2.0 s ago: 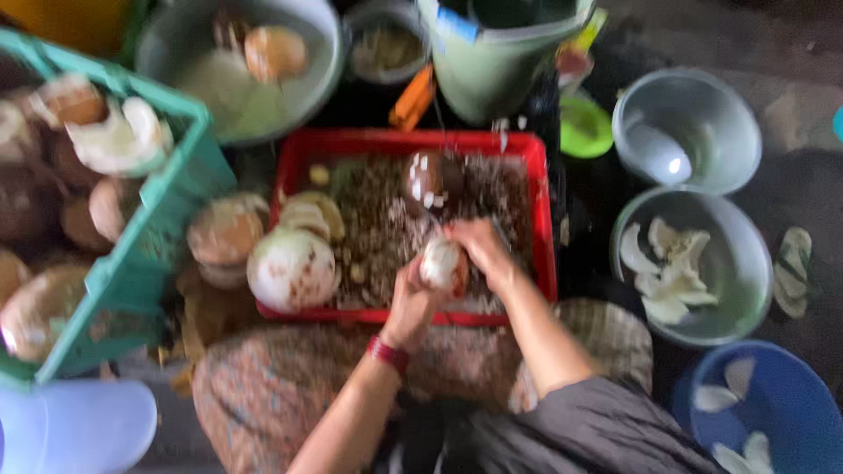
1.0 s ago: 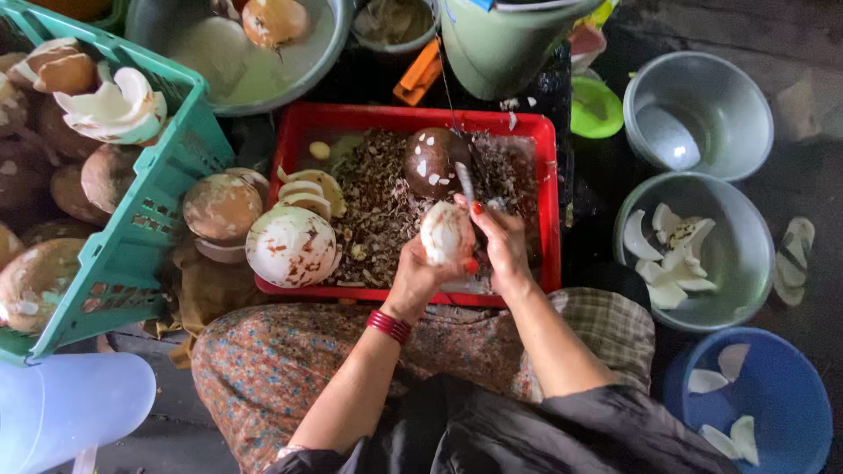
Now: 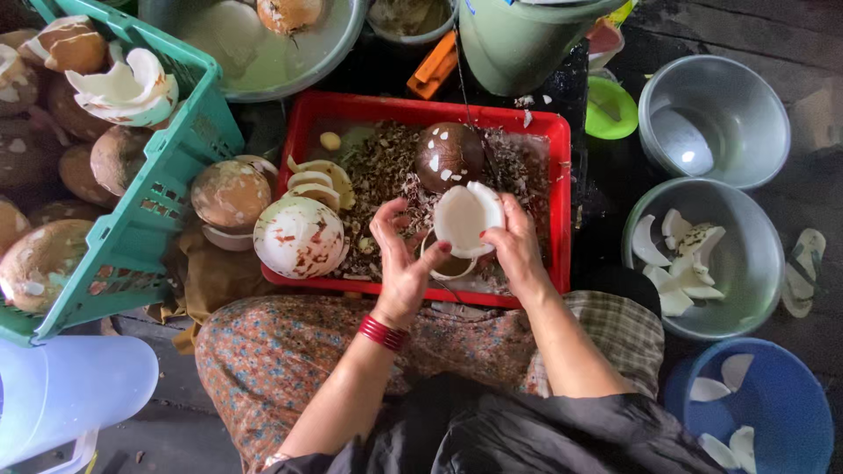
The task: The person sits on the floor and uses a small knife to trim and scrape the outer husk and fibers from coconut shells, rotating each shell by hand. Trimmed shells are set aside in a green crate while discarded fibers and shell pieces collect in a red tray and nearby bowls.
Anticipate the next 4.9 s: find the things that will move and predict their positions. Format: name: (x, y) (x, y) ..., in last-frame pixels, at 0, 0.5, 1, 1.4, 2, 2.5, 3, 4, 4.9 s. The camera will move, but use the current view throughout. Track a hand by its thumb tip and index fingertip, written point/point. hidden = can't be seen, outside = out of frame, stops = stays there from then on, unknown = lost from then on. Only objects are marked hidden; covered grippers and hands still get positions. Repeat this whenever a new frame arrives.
peeled white coconut piece: (466, 219) (448, 254) (410, 210) (316, 57) (288, 35) (449, 152) (726, 222) hidden (734, 263)
black-handled peeler: (492, 198) (497, 220) stops
large orange-brown coconut piece: (229, 33) (229, 33) (229, 33) (229, 33) (229, 33) (229, 33) (229, 33) (239, 32) (393, 178)
left hand: (444, 249)/(409, 204) (429, 241)/(437, 230) (383, 198)/(397, 182) (256, 166)/(246, 144) (295, 169)/(287, 143) (306, 178)/(281, 148) (389, 188)/(382, 165) (321, 177)/(307, 143) (418, 213)/(407, 189)
right hand: (481, 232)/(473, 198) (468, 254)/(459, 237) (432, 202)/(419, 188) (317, 56)/(326, 54) (306, 39)/(294, 23) (456, 168)/(463, 132) (741, 212)/(712, 201) (278, 68)/(281, 68) (527, 180)/(518, 164)

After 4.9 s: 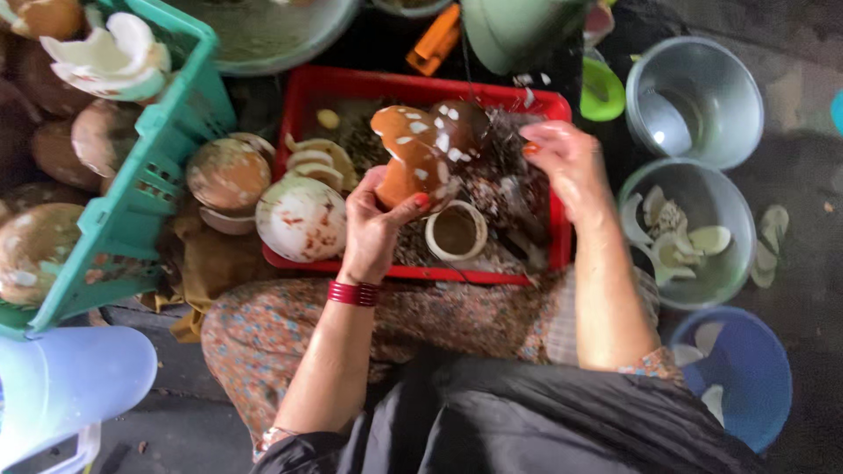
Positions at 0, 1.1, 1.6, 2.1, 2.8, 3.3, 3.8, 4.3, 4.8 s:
black-handled peeler: (514, 248) (517, 178) (555, 184) (585, 146) (531, 155) (487, 162) (501, 153) (487, 163) (475, 172)
dark brown coconut half: (460, 130) (460, 130) (469, 136) (465, 187) (496, 233) stops
large orange-brown coconut piece: (410, 158) (494, 135) (535, 137) (559, 127) (471, 205) (489, 219) (489, 209) (484, 206) (491, 219)
left hand: (424, 195)/(412, 170) (467, 148)/(464, 139) (461, 186)/(454, 104) (468, 223)/(427, 149) (484, 240)/(429, 168) (489, 259)/(461, 176) (488, 232)/(463, 182) (483, 234)/(468, 185) (488, 247)/(463, 186)
right hand: (528, 161)/(519, 145) (506, 188)/(499, 162) (557, 177)/(547, 167) (573, 173)/(553, 164) (519, 188)/(509, 187) (499, 189)/(482, 178) (488, 200)/(480, 182) (484, 206)/(481, 179) (492, 203)/(489, 179)

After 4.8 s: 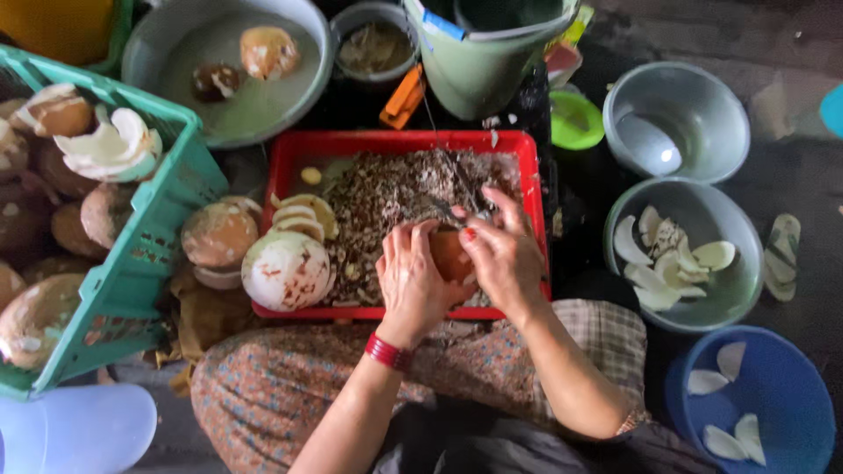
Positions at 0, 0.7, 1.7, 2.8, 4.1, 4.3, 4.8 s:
black-handled peeler: (445, 211) hidden (471, 208) (461, 199) (455, 196) (447, 200) (427, 210)
left hand: (467, 281)/(434, 225) (463, 278)/(432, 228) (470, 269)/(449, 230) (469, 262)/(436, 223) (466, 272)/(443, 228) (468, 266)/(444, 228) (460, 265)/(438, 233)
right hand: (469, 238)/(464, 215) (457, 235)/(449, 217) (461, 231)/(451, 216) (463, 224)/(451, 214) (456, 225)/(452, 210) (451, 228)/(450, 215) (444, 223)/(441, 207)

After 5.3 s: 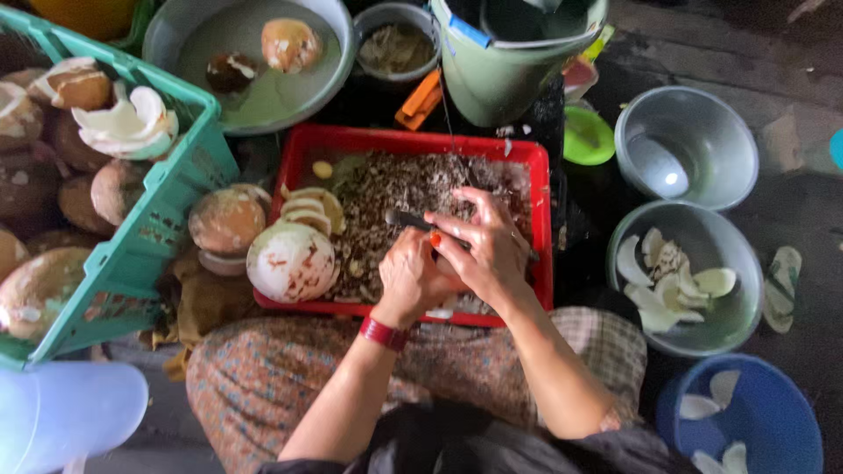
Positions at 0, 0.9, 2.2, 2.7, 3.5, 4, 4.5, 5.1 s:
black-handled peeler: (415, 222) (485, 209) (468, 199) (472, 202) (479, 202) (495, 198) (485, 207) (470, 226)
large orange-brown coconut piece: (441, 261) (442, 250) (447, 241) (454, 256) (455, 258) (455, 244) (456, 250) (459, 191)
left hand: (468, 271)/(444, 231) (467, 277)/(444, 216) (467, 261)/(432, 215) (472, 293)/(441, 211) (468, 290)/(452, 217) (460, 223)/(408, 188) (456, 269)/(444, 211) (419, 229)/(423, 196)
right hand: (452, 228)/(454, 211) (472, 245)/(479, 220) (466, 223)/(464, 214) (485, 226)/(469, 217) (457, 233)/(457, 212) (501, 229)/(495, 219) (493, 236)/(485, 223) (483, 250)/(482, 243)

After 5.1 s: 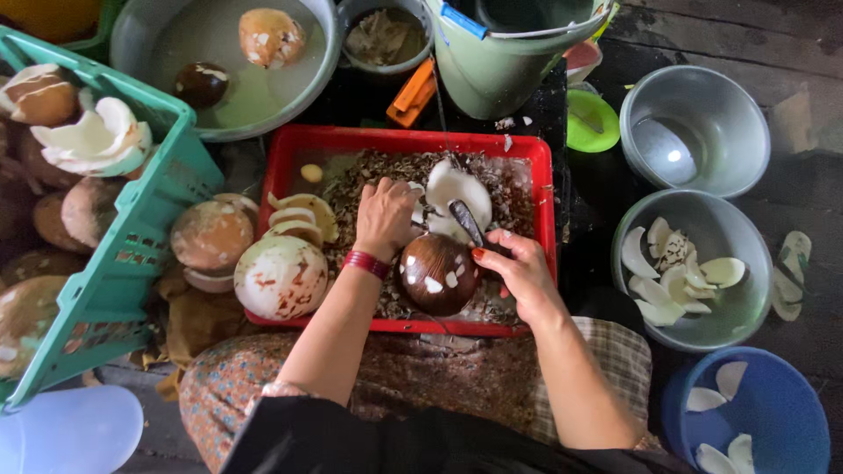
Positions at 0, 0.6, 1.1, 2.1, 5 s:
black-handled peeler: (469, 226) (484, 218) (468, 213) (507, 242) (514, 318)
small coconut fragment: (416, 201) (401, 174) (374, 207) (279, 216) (358, 112)
left hand: (417, 228)/(419, 194) (380, 190)/(390, 166) (371, 223)/(366, 197) (285, 231)/(264, 213) outside/(328, 25)
right hand: (483, 251)/(482, 243) (492, 245)/(485, 231) (485, 238)/(483, 225) (505, 218)/(511, 189) (484, 329)/(468, 326)

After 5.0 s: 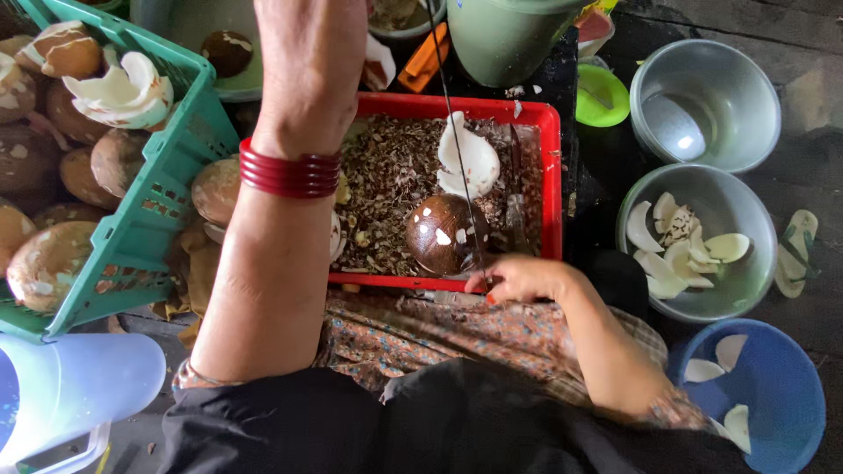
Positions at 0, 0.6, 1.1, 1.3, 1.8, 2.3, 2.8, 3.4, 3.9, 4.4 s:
small coconut fragment: (374, 62) hidden hidden hidden (380, 200) (403, 185) (417, 173) (421, 173) (414, 176) (415, 178)
long wooden-handled knife: (441, 300) (444, 269) (384, 171) (389, 166) (482, 108) (470, 143) (440, 178) (437, 189) (431, 195) (424, 199)
left hand: outside (425, 197)/(424, 178) (411, 223)/(413, 185) (436, 198)/(459, 160) (354, 140)/(351, 126) (380, 160)/(402, 156) (414, 190)/(411, 154) (410, 191)/(404, 158) (406, 195)/(406, 163) (410, 197)/(416, 171)
right hand: (489, 296)/(473, 294) (498, 216)/(485, 254) (546, 140)/(540, 132) (545, 185)/(555, 98) (502, 177)/(489, 144) (487, 178)/(462, 157) (447, 198)/(453, 130) (434, 209)/(442, 149) (435, 215)/(437, 166) (430, 216)/(444, 177)

